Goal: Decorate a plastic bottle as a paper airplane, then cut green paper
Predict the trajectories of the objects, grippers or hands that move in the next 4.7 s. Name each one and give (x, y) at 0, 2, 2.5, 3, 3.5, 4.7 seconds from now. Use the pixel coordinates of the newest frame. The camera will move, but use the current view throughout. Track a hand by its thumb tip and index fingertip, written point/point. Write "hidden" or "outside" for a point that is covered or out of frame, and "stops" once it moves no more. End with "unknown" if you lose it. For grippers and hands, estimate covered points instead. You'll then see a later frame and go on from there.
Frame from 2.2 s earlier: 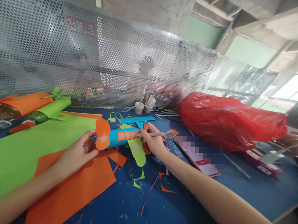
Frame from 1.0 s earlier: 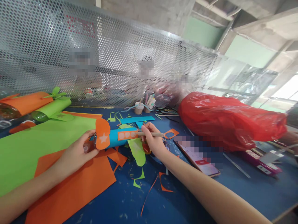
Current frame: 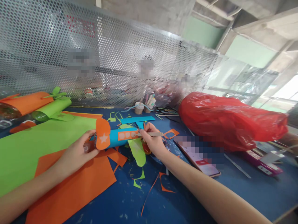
blue paper-covered bottle airplane: hidden hidden (118, 131) (118, 125) (107, 131) (102, 142)
gray marker pen: (149, 134) (149, 134) (157, 133) (139, 152) (138, 148) (141, 141)
right hand: (140, 129)/(146, 133) (141, 129)/(147, 133) (147, 121)/(146, 130) (125, 149)/(129, 147) (119, 157)/(132, 142) (128, 150)/(133, 139)

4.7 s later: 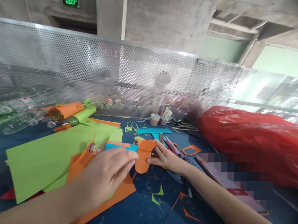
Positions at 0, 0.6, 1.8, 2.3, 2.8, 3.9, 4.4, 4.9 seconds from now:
left hand: (127, 161)/(136, 159) (136, 161)/(135, 142) (134, 154)/(141, 140) (134, 154)/(141, 140) (133, 154)/(139, 140) (134, 155)/(141, 140) (134, 153)/(141, 139) (135, 153)/(141, 138)
right hand: (147, 160)/(151, 150) (148, 156)/(154, 146) (149, 149)/(156, 152) (148, 151)/(154, 153) (149, 150)/(154, 154) (148, 151)/(153, 154) (152, 146)/(158, 151) (152, 148)/(158, 152)

